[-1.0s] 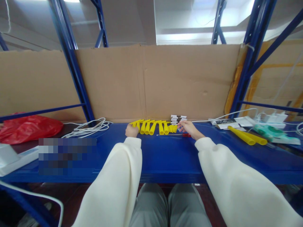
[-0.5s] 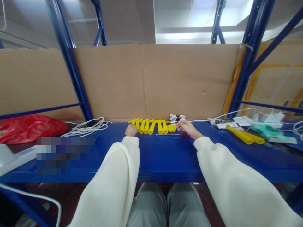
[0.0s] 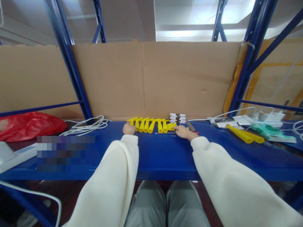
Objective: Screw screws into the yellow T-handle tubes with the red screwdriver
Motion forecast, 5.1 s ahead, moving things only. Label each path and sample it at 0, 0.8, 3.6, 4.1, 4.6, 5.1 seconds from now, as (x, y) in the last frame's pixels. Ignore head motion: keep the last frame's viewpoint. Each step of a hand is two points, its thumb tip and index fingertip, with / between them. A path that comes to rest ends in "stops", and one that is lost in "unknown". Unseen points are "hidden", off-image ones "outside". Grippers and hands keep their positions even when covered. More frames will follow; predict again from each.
yellow T-handle scraper: (239, 133) (239, 133) (220, 118) (213, 113) (204, 112) (183, 113)
black and white packaging card: (226, 124) (226, 124) (219, 112) (209, 109) (199, 108) (177, 111)
right hand: (176, 130)/(170, 128) (175, 130)/(169, 129) (214, 121)/(219, 116) (210, 118)/(213, 108) (203, 119)/(201, 108) (185, 119)/(179, 110)

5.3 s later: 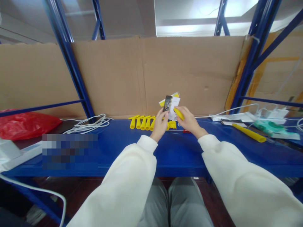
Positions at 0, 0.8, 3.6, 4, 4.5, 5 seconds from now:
yellow T-handle scraper: (177, 111) (171, 112) hidden (145, 114) (144, 118) (150, 123)
black and white packaging card: (171, 107) (172, 114) (165, 117) (165, 118) (176, 112) (187, 111)
left hand: (167, 112)/(168, 110) (174, 122)/(174, 115) unknown
right hand: (177, 116)/(172, 107) (171, 121)/(173, 106) (173, 112)/(176, 120) (173, 112)/(176, 121) (182, 109)/(185, 112) (192, 110)/(196, 111)

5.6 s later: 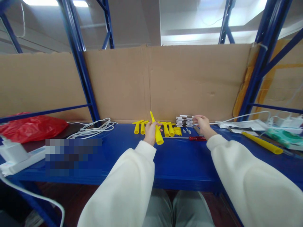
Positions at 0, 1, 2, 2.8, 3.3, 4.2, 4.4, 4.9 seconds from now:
yellow T-handle scraper: (157, 131) (166, 138) (165, 137) (164, 137) (164, 136) (157, 134) stops
left hand: (160, 122)/(157, 119) (169, 128)/(165, 124) (168, 127)/(165, 124) (167, 127)/(166, 124) (168, 126)/(165, 123) (159, 125)/(158, 122) stops
right hand: (194, 117)/(195, 116) (185, 117)/(186, 116) (185, 123)/(181, 120) (187, 123)/(185, 120) (186, 124)/(184, 119) (195, 126)/(196, 126) (196, 130)/(199, 135) (190, 141)/(191, 139)

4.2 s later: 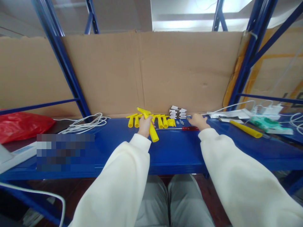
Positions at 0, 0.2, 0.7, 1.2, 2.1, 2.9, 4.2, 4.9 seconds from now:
yellow T-handle scraper: (151, 127) (150, 127) (151, 127) (151, 128) (153, 132) stops
red screwdriver: (182, 129) (182, 129) (183, 129) (183, 128) (182, 120) (183, 122) stops
left hand: (152, 118)/(151, 115) (151, 118)/(150, 116) (152, 119)/(151, 117) (154, 119)/(153, 117) (159, 123)/(159, 122) (157, 126)/(157, 123) (157, 126)/(158, 125) (156, 128)/(159, 127)
right hand: (188, 118)/(189, 117) (189, 121)/(191, 125) (183, 131)/(184, 130) (186, 130)/(186, 127) (185, 122)/(184, 120) (187, 122)/(186, 121) stops

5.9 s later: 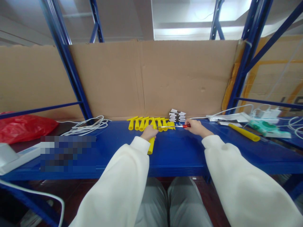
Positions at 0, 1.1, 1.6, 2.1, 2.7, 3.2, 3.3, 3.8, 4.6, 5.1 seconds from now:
left hand: (156, 133)/(157, 131) (156, 131)/(158, 130) (156, 128)/(158, 127) (156, 127)/(158, 127) (155, 128)/(157, 127) (155, 127)/(157, 127) stops
right hand: (186, 127)/(184, 125) (185, 126)/(184, 127) (186, 124)/(185, 125) (184, 126)/(184, 126) (182, 127)/(184, 126) stops

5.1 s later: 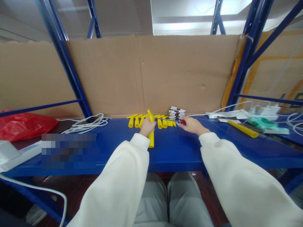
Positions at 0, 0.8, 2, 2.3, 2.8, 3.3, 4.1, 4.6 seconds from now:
left hand: (154, 123)/(156, 123) (153, 129)/(154, 127) stops
right hand: (179, 123)/(181, 123) (181, 126)/(181, 126) (180, 128)/(181, 127) (178, 126)/(181, 129) (178, 126)/(181, 129) (179, 130)/(182, 128) stops

